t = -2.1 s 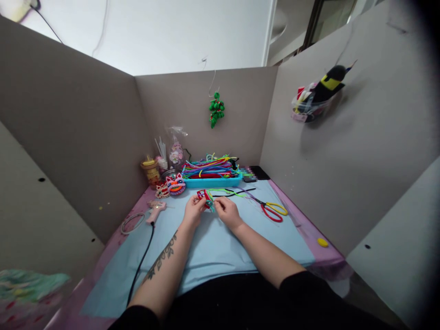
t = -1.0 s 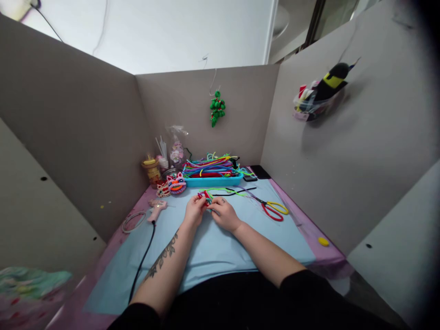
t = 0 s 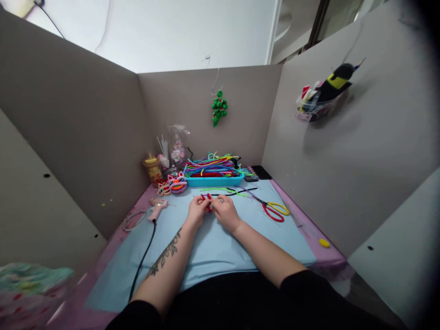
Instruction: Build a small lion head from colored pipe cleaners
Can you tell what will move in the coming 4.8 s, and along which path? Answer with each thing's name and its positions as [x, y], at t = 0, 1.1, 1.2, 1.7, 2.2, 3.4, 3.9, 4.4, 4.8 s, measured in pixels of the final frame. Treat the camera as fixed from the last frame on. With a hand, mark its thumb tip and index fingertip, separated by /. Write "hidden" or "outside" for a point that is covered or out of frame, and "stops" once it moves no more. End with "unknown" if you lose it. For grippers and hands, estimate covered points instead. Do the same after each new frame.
multicolored pipe cleaner lion head: [208, 203] [209, 202] [211, 203] [214, 211] [213, 209] [211, 213] [216, 209] [217, 211] [214, 208]
right hand: [213, 207]/[209, 206] [221, 202]/[219, 193] [220, 200]/[219, 190] [218, 202]/[217, 197] [216, 202]/[219, 200] [213, 206]/[215, 209] [217, 200]/[221, 198] stops

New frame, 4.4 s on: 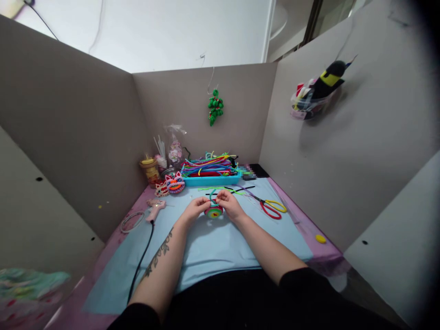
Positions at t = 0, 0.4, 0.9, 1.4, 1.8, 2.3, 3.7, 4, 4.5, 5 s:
left hand: [211, 203]/[210, 205] [208, 200]/[206, 200] [209, 200]/[207, 198] [210, 203]/[208, 199] [209, 201]/[205, 198] [209, 201]/[209, 201] [210, 201]/[208, 194] [209, 200]/[207, 193] [212, 203]/[210, 194] [215, 206]/[213, 198]
right hand: [215, 200]/[219, 197] [217, 200]/[217, 194] [215, 203]/[216, 194] [214, 204]/[216, 199] [211, 209]/[211, 200] [211, 209]/[213, 201] [211, 208]/[211, 199] [211, 205]/[212, 200] [213, 202]/[217, 204] [210, 204]/[210, 202]

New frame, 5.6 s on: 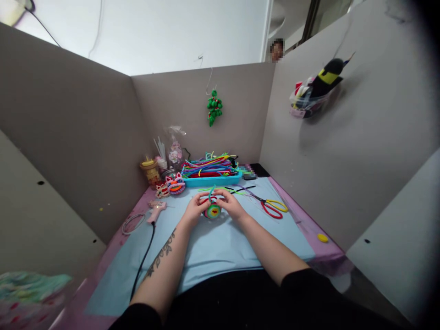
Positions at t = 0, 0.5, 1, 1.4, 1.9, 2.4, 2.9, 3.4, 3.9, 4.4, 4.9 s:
left hand: [211, 203]/[210, 194] [210, 200]/[208, 193] [212, 204]/[210, 194] [216, 207]/[211, 197] [217, 207]/[213, 197] [219, 209]/[215, 198] [211, 202]/[208, 194] stops
right hand: [215, 201]/[213, 196] [213, 207]/[214, 200] [212, 208]/[213, 204] [211, 203]/[211, 202] [211, 202]/[213, 204] [213, 200]/[213, 201] [214, 203]/[214, 200] [214, 204]/[214, 203] [213, 208]/[213, 208] [212, 207]/[212, 208] [213, 208]/[215, 210]

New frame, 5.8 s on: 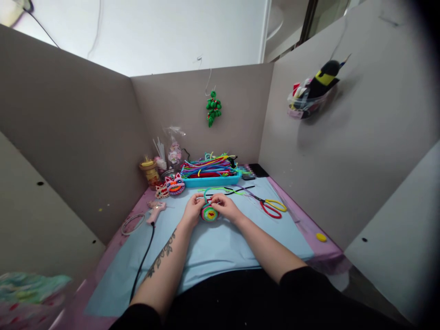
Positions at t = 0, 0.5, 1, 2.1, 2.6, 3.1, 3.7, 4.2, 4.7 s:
multicolored pipe cleaner lion head: [210, 212] [208, 214] [208, 213] [209, 215] [210, 214] [211, 215] [209, 212] [212, 206] [210, 202]
right hand: [212, 205]/[211, 205] [211, 208]/[208, 207] [211, 208]/[209, 207] [212, 207]/[212, 209] [213, 202]/[211, 199] [210, 206]/[209, 202] [210, 206]/[215, 199] [219, 196]/[224, 191] [220, 195]/[225, 191]

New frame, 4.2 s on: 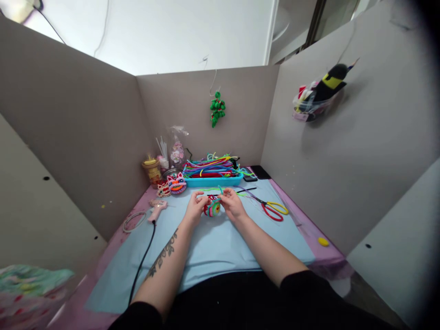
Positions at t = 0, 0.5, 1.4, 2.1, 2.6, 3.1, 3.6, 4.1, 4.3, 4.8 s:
left hand: [209, 198]/[203, 194] [214, 204]/[206, 192] [212, 204]/[208, 192] [210, 202]/[206, 198] [210, 203]/[206, 198] [215, 208]/[209, 200] [212, 204]/[206, 197] [217, 208]/[212, 200] [214, 205]/[207, 197] [212, 205]/[208, 197]
right hand: [221, 196]/[226, 192] [222, 196]/[227, 192] [218, 199]/[217, 197] [218, 197]/[221, 191] [216, 203]/[216, 202] [216, 201]/[217, 204] [218, 198]/[218, 199] [217, 202]/[215, 202] [223, 195]/[225, 187] [217, 199]/[217, 199]

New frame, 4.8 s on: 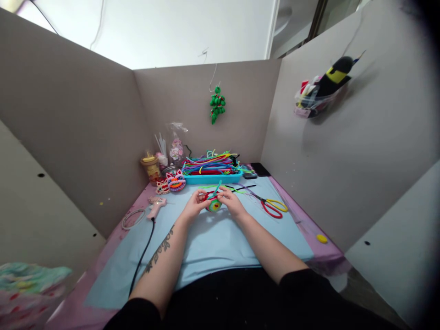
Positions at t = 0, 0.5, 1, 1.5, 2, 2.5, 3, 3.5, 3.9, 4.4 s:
multicolored pipe cleaner lion head: [213, 203] [213, 203] [213, 201] [214, 206] [213, 207] [211, 207] [212, 213] [213, 214] [212, 207] [215, 200]
left hand: [212, 202]/[207, 195] [209, 198]/[207, 195] [207, 196]/[206, 195] [209, 201]/[207, 205] [210, 202]/[208, 206] [209, 199]/[207, 197] [211, 202]/[210, 203] [211, 202]/[210, 201] [210, 200]/[208, 196] [212, 199]/[211, 195]
right hand: [217, 196]/[216, 196] [217, 196]/[217, 195] [215, 202]/[217, 193] [213, 206]/[215, 198] [213, 208]/[211, 200] [213, 206]/[211, 200] [210, 203]/[212, 205] [211, 205]/[211, 206] [214, 199]/[212, 196] [217, 197]/[213, 194]

